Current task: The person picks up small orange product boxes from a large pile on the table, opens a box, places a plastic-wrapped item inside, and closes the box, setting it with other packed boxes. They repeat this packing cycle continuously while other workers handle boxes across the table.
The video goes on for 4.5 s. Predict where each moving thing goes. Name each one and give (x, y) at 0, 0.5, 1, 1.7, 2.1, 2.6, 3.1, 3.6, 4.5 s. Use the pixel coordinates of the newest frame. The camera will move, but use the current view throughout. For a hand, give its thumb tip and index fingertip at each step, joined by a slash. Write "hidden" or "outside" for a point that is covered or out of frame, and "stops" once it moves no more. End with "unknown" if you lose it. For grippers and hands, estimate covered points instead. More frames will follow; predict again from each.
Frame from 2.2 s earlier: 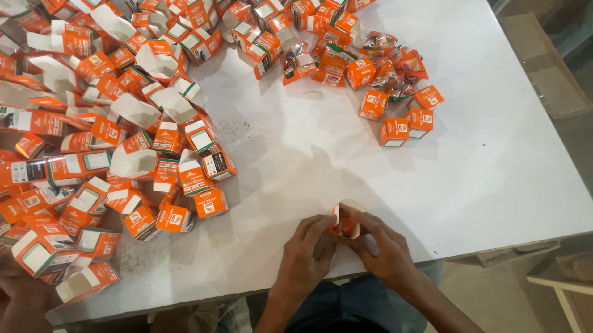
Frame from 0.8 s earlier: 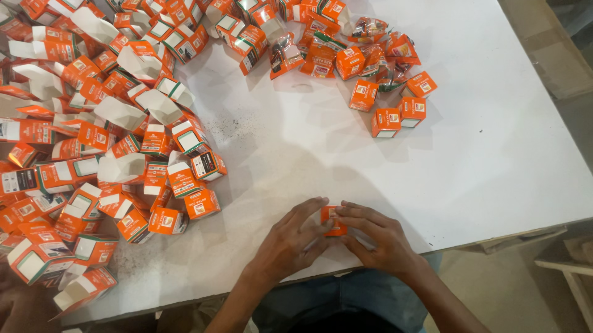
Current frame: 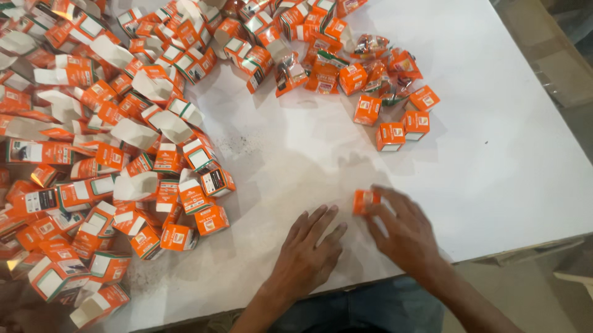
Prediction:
small orange product box: (366, 203) (375, 186) (385, 169) stops
small orange product box: (255, 65) (255, 65) (238, 59) (343, 216) (330, 252) (309, 228) (314, 237) (330, 232) (318, 227)
orange plastic-wrapped item: (323, 80) (302, 76) (305, 120) (359, 262) (366, 268) (358, 226) (325, 226) (332, 237) (317, 230)
left hand: (335, 250)/(342, 228) (292, 184)/(292, 163) (248, 76)/(237, 79) (329, 245)/(326, 239) (339, 268)/(341, 246) (321, 240)/(313, 221) (333, 247)/(318, 199) (333, 251)/(331, 207) (322, 233)/(310, 213)
right hand: (365, 221)/(360, 206) (292, 107)/(294, 77) (322, 135)/(297, 119) (352, 235)/(352, 197) (352, 229)/(343, 231) (365, 236)/(360, 197) (331, 244)/(333, 233) (350, 237)/(337, 227) (329, 256)/(331, 213)

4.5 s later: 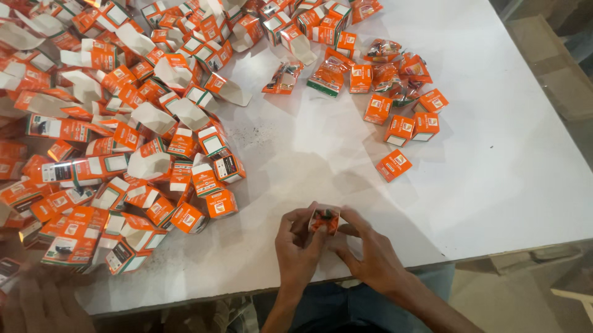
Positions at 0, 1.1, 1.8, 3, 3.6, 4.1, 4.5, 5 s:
small orange product box: (323, 221) (324, 220) (327, 222) (333, 232) (357, 162) (375, 111) stops
orange plastic-wrapped item: (283, 78) (283, 78) (283, 78) (283, 78) (286, 76) (324, 185) (347, 164) (346, 163)
open orange product box: (225, 88) (225, 88) (225, 88) (225, 88) (225, 88) (226, 94) (219, 89) (264, 131)
left hand: (327, 229)/(315, 208) (321, 239)/(323, 224) (324, 238)/(325, 227) (328, 253)/(332, 246) (286, 91)/(281, 73) (223, 94)/(234, 84) (216, 87)/(224, 82) (267, 133)/(264, 121)
right hand: (332, 251)/(336, 209) (333, 237)/(329, 213) (339, 235)/(330, 226) (344, 256)/(338, 245) (353, 132)/(357, 104) (329, 192)/(318, 176) (337, 162)/(331, 159) (342, 152)/(338, 141)

